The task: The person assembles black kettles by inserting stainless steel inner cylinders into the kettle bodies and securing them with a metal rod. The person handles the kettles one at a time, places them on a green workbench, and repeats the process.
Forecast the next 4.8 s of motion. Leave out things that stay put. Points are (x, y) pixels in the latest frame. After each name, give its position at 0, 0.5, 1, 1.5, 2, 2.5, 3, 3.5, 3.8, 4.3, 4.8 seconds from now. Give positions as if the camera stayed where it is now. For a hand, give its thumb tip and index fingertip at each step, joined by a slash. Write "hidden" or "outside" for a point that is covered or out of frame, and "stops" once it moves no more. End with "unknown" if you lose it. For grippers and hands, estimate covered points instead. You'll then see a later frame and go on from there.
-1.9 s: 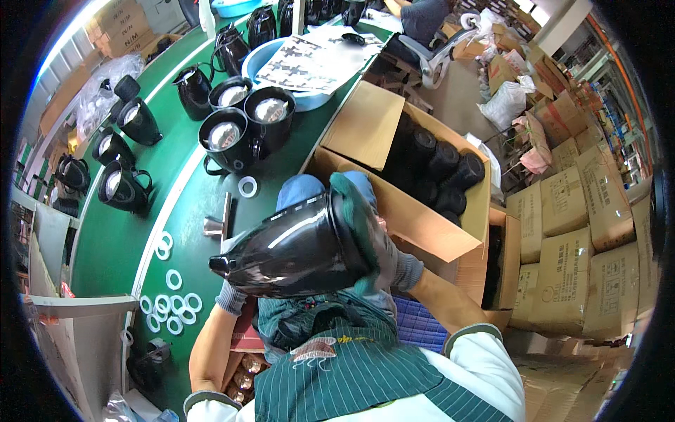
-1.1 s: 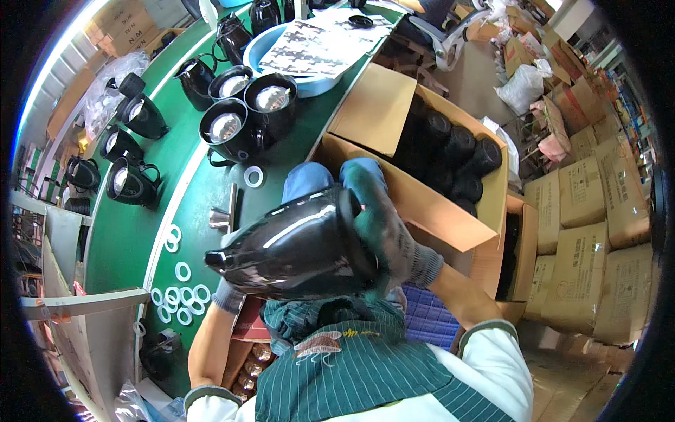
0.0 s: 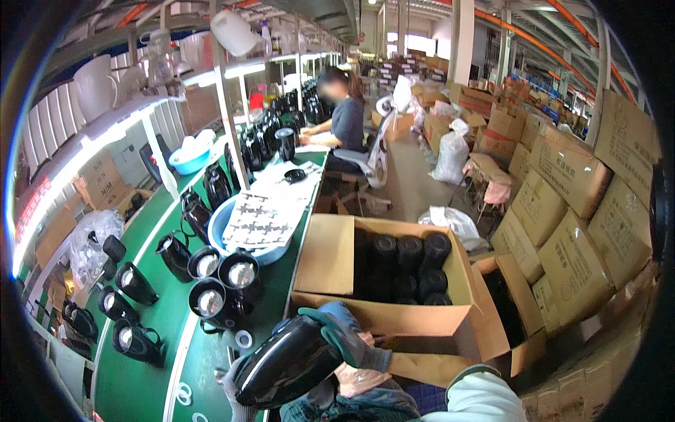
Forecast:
black kettle body: (287, 364) (272, 386) (239, 388) (165, 296) (169, 280) stops
black kettle body: (136, 283) (136, 283) (136, 283) (136, 283) (131, 281) (135, 304) (276, 356) (292, 369) (291, 384) (300, 386) (293, 391)
round black base cap: (327, 338) (308, 374) (275, 364) hidden hidden hidden hidden hidden hidden hidden hidden
round black base cap: hidden hidden hidden hidden hidden hidden hidden hidden hidden (383, 241) (328, 333)
left hand: (246, 370)/(246, 358) (229, 390)/(244, 377) (209, 400)/(193, 377) (166, 281)/(151, 272) (133, 291)/(129, 275) (127, 330)/(127, 315) (219, 383)/(210, 350) (262, 368)/(260, 358) (278, 381)/(276, 373) (288, 386)/(289, 378) (283, 391)/(290, 383)
right hand: (325, 329)/(307, 315) (338, 402)/(296, 353) (281, 365)/(262, 341) (301, 361)/(296, 355) (302, 346)/(299, 355) (234, 358)/(214, 327) (311, 380)/(308, 352) (352, 368)/(339, 353) (367, 263)/(380, 250) (375, 250)/(393, 228) (350, 365)/(320, 320)

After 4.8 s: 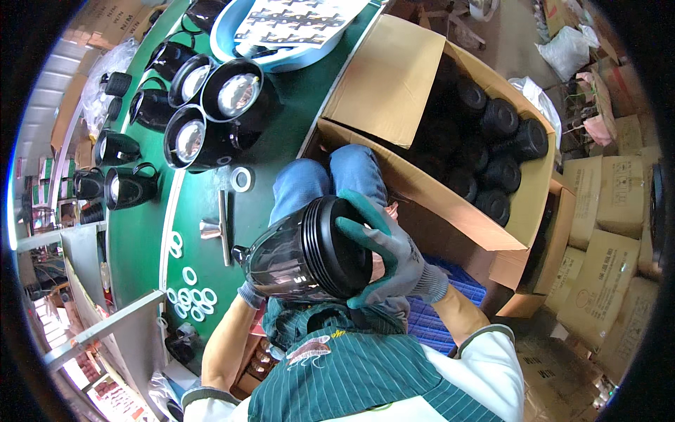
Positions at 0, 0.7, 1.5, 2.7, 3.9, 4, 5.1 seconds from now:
black kettle body: (290, 256) (294, 281) (288, 291) (242, 299) (305, 294) (310, 293) (259, 302)
round black base cap: (344, 247) (330, 304) (350, 278) (267, 328) (389, 256) (393, 257) (296, 340)
left hand: (278, 257)/(290, 244) (284, 267)/(296, 247) (253, 290)/(254, 274) (222, 276)/(227, 259) (258, 328)/(238, 290) (264, 342)/(243, 300) (198, 280)/(211, 258)
right hand: (356, 307)/(338, 224) (340, 354)/(330, 272) (343, 286)/(338, 228) (292, 374)/(255, 281) (374, 253)/(354, 221) (374, 253)/(357, 223) (301, 377)/(275, 303)

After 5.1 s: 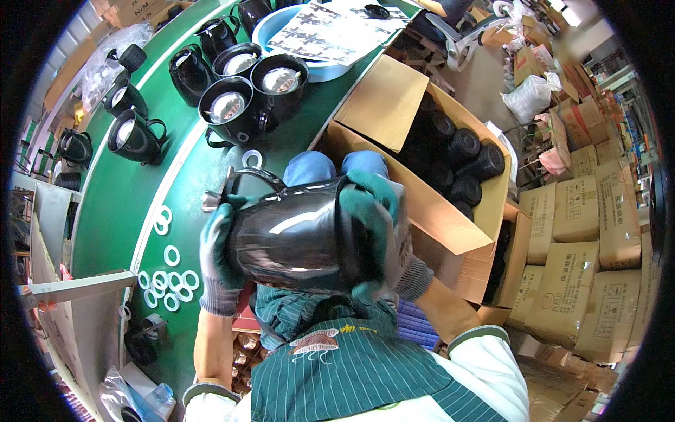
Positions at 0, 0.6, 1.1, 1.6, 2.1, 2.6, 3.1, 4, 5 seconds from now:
black kettle body: (290, 237) (165, 143) (189, 99) (181, 83) stops
black kettle body: (124, 99) (124, 99) (124, 99) (127, 100) (108, 75) (174, 162) (312, 212) (271, 226) (300, 245)
round black base cap: (356, 234) (191, 128) hidden hidden hidden hidden hidden hidden hidden
round black base cap: hidden hidden hidden hidden hidden hidden hidden (459, 220) (378, 229)
left hand: (221, 216)/(237, 200) (150, 137)/(138, 124) (194, 80)/(185, 70) (138, 70)/(130, 71) (103, 88)/(101, 75) (123, 189)/(124, 164) (274, 219)/(266, 192) (274, 215)/(282, 211) (268, 231)/(273, 222)
right hand: (346, 297)/(347, 191) (306, 221)/(295, 213) (309, 211)/(300, 211) (319, 218)/(308, 221) (308, 211)/(296, 215) (225, 178)/(194, 128) (375, 220)/(375, 200) (450, 223)/(477, 202) (374, 284)/(366, 182)

